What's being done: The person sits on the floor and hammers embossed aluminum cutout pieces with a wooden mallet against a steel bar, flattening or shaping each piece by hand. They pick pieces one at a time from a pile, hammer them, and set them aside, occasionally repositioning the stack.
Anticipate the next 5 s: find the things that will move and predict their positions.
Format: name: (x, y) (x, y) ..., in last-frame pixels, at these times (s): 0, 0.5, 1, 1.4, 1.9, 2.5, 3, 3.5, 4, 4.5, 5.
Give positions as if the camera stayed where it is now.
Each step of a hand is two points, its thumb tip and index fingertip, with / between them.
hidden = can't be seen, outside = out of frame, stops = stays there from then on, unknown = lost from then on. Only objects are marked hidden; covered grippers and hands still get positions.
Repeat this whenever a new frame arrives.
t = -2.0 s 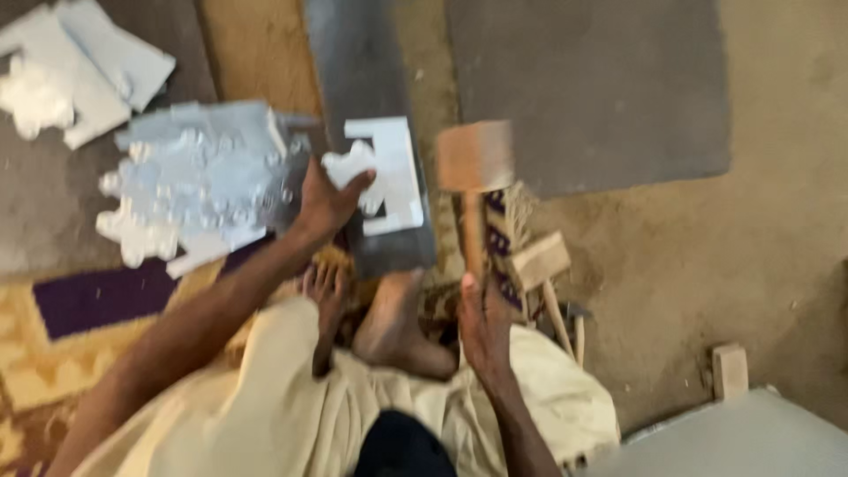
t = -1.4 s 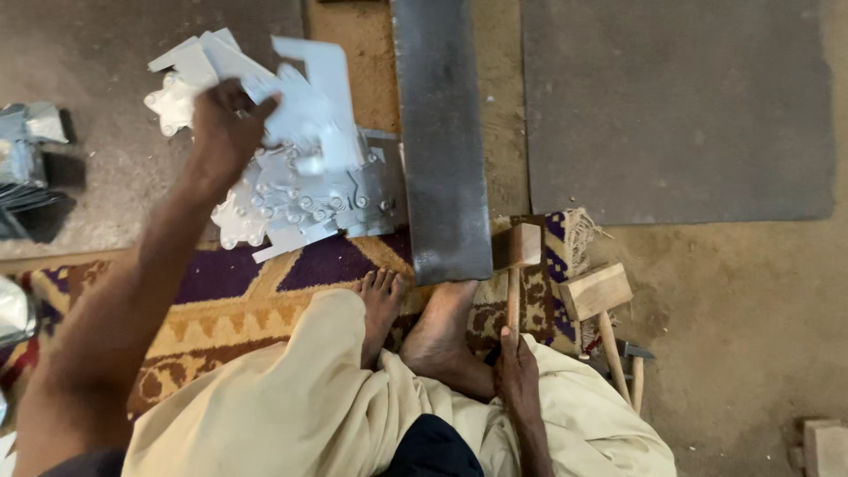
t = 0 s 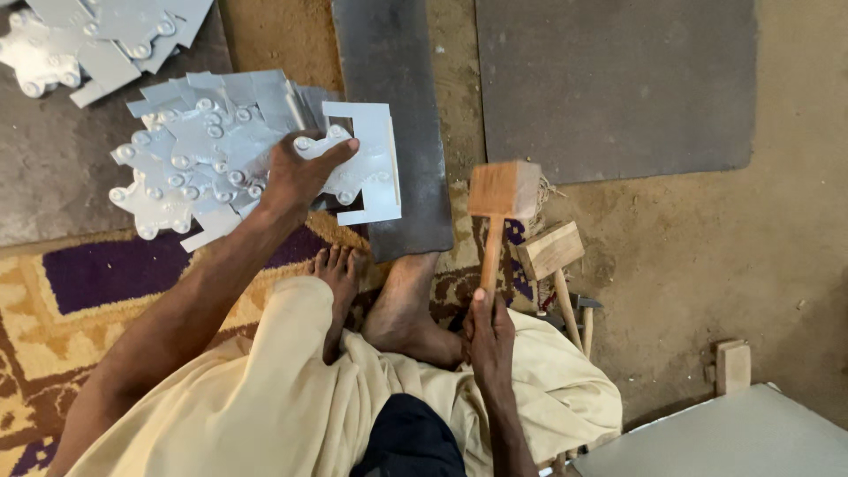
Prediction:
wooden mallet: (498, 223) (433, 175) (488, 212) (470, 213) (440, 219) (507, 237) (447, 206) (445, 156) (501, 150) (454, 193) (503, 214)
embossed aluminum cutout: (358, 162) (369, 164) (368, 167) (369, 166) (376, 159) (383, 154) (366, 164) (366, 167) (367, 167) (378, 158) (383, 154)
left hand: (351, 143)/(335, 143) (352, 144)/(342, 130) (353, 146)/(343, 129) (354, 146)/(347, 124) (365, 160)/(357, 104) (372, 162)/(366, 99) (350, 169)/(339, 115) (347, 169)/(338, 122) (350, 167)/(337, 132) (361, 164)/(350, 100) (364, 158)/(362, 93)
right hand: (479, 289)/(472, 309) (445, 257)/(438, 268) (469, 298)/(459, 308) (455, 298)/(450, 305) (442, 303)/(439, 305) (457, 311)/(459, 304) (444, 288)/(444, 285) (443, 246)/(438, 256) (462, 251)/(453, 257) (458, 286)/(449, 301) (467, 302)/(463, 301)

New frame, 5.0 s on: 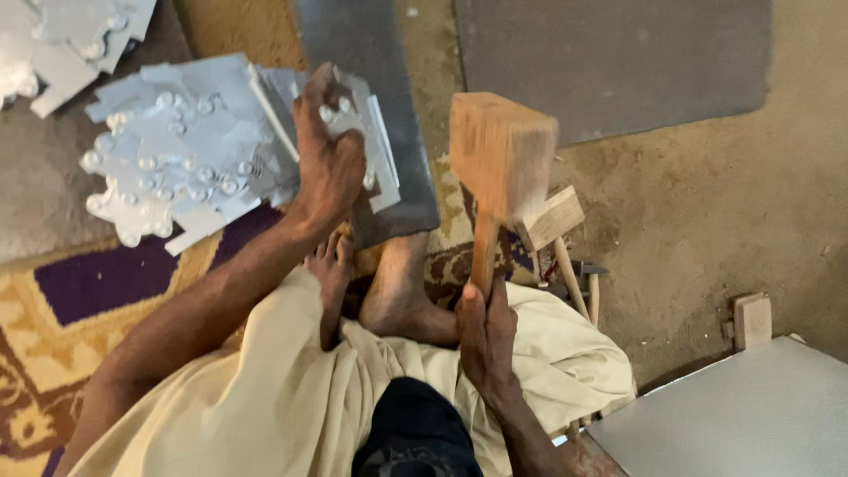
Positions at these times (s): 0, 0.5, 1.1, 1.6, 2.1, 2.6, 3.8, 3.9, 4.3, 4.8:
wooden mallet: (496, 188) (432, 199) (450, 186) (468, 161) (424, 120) (478, 135) (445, 180) (507, 141) (497, 101) (591, 103)
embossed aluminum cutout: (363, 138) (353, 150) (364, 132) (365, 140) (360, 147) (364, 146) (375, 145) stops
left hand: (344, 145)/(332, 75) (331, 139)/(318, 104) (348, 126)/(334, 59) (346, 136)/(332, 75) (339, 142)/(323, 100) (345, 145)/(332, 109) (375, 136)/(337, 114) (374, 136)/(335, 116) (376, 136)/(334, 114) (376, 136)/(341, 118)
right hand: (466, 284)/(464, 284) (443, 280)/(443, 280) (455, 274)/(454, 280) (454, 250)/(453, 264) (440, 217)/(437, 238) (464, 235)/(460, 247) (478, 257)/(469, 288) (498, 249)/(483, 274) (494, 213)/(481, 244) (513, 226)/(497, 248)

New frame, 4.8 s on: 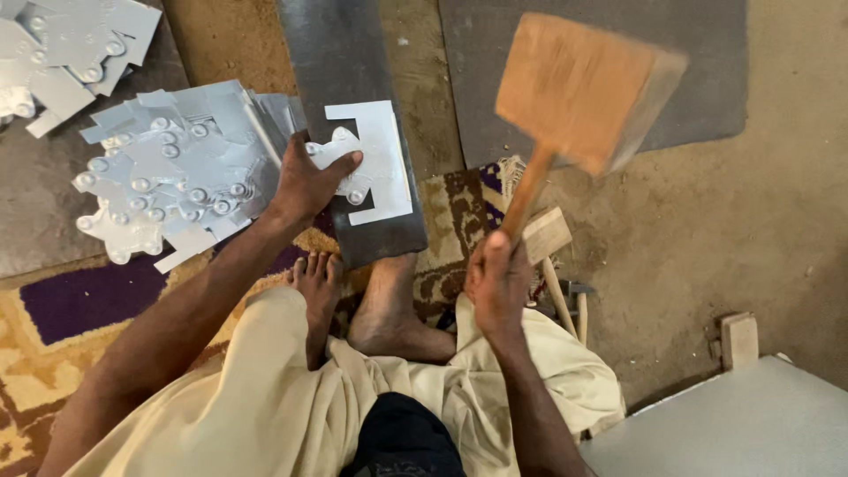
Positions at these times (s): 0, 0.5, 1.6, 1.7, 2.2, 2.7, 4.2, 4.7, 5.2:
wooden mallet: (567, 126) (428, 209) (443, 156) (445, 168) (412, 192) (421, 169) (491, 256) stops
small metal hammer with green-taped handle: (582, 314) (582, 314) hidden hidden hidden hidden (627, 304) (466, 257) (431, 238)
embossed aluminum cutout: (364, 163) (360, 166) (367, 164) (365, 161) (356, 161) (350, 173) (364, 155) (374, 157) (381, 161)
left hand: (360, 152)/(328, 133) (355, 162)/(313, 138) (364, 169)/(339, 104) (360, 171)/(336, 108) (349, 171)/(327, 102) (337, 176)/(328, 123) (354, 144)/(354, 89) (370, 139)/(349, 103) (363, 138)/(371, 109)
right hand: (491, 244)/(477, 264) (446, 288)/(447, 298) (435, 260)/(430, 275) (434, 270)/(433, 268) (425, 280)/(430, 283) (424, 270)/(421, 280) (624, 319)/(634, 326) (471, 291)/(482, 251) (439, 268)/(448, 224)

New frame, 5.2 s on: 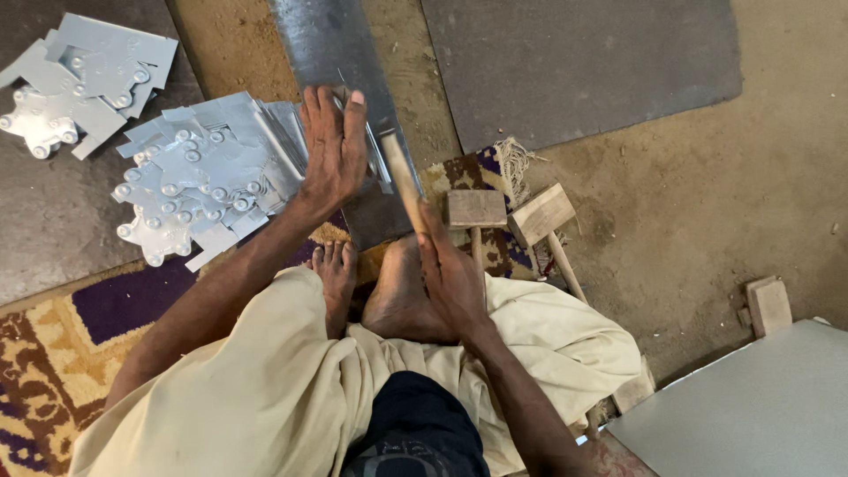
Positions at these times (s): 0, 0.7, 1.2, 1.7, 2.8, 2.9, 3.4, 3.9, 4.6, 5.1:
small metal hammer with green-taped handle: (413, 205) (413, 163) (402, 158) (409, 193) (417, 204) (422, 187) (406, 166) (408, 180) (562, 231) (550, 255)
embossed aluminum cutout: (366, 143) (364, 138) (364, 136) (365, 136) (365, 139) (365, 140) (364, 138) (360, 137) (338, 140) (339, 144)
left hand: (348, 124)/(350, 94) (350, 114)/(350, 91) (353, 120)/(354, 90) (344, 114)/(345, 85) (359, 115)/(351, 83) (354, 110)/(332, 77) (347, 115)/(346, 95) (343, 115)/(345, 88) (322, 140)/(307, 139) (333, 142)/(297, 132)
right hand: (424, 234)/(429, 193) (419, 199)/(422, 159) (413, 194)/(416, 160) (421, 225)/(422, 187) (427, 243)/(430, 208) (427, 232)/(430, 193) (412, 204)/(415, 164) (419, 210)/(425, 170) (559, 246)/(570, 224) (478, 271)/(465, 279)

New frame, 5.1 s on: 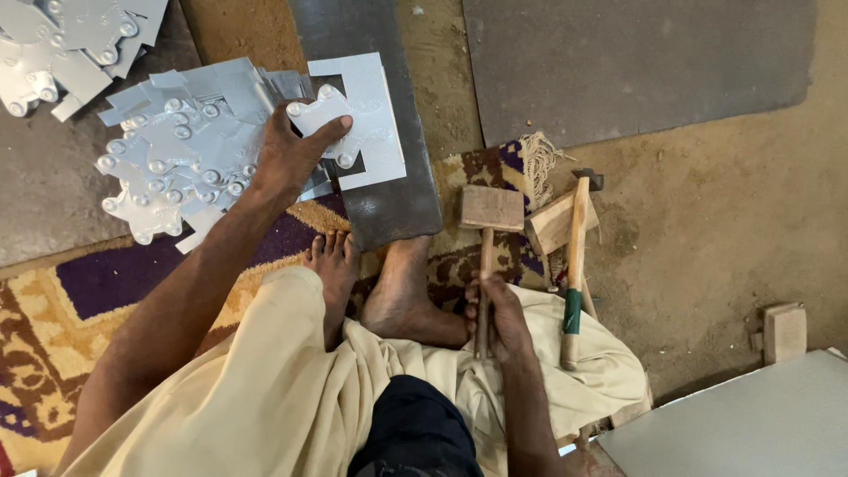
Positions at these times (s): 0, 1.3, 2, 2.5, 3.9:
wooden mallet: (489, 238) (428, 137) (425, 154) (453, 190) (458, 210)
embossed aluminum cutout: (352, 122) (368, 121) (363, 135) (309, 154) (15, 37)
left hand: (346, 122)/(307, 104) (368, 110)/(328, 97) (362, 129)/(330, 115) (300, 144)/(294, 144) (217, 162)/(157, 107)
right hand: (491, 274)/(476, 279) (469, 216)/(466, 237) (464, 240)/(460, 262) (473, 250)/(470, 283) (452, 270)/(458, 274)

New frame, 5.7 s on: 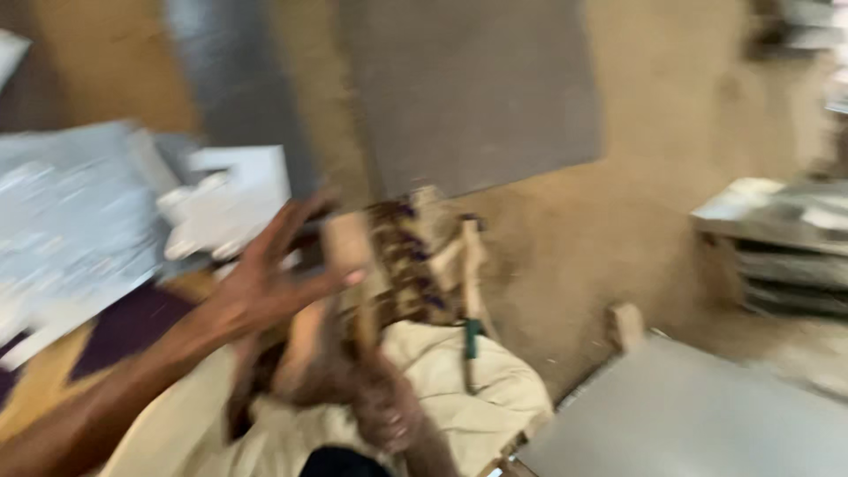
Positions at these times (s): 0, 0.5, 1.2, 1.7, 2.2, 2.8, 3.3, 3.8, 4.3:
wooden mallet: (355, 278) (354, 272) (352, 263) (378, 206) (364, 227) (391, 245) (340, 209) (335, 176) (378, 228)
embossed aluminum cutout: (232, 201) (232, 201) (242, 208) (250, 211) (254, 208) stops
left hand: (343, 284)/(317, 199) (304, 211)/(303, 223) (216, 211)/(204, 200) (234, 196)/(208, 184) (237, 194)/(218, 175) (233, 193)/(217, 167) (231, 197)/(217, 176) (234, 194)/(214, 169) (237, 195)/(217, 168)

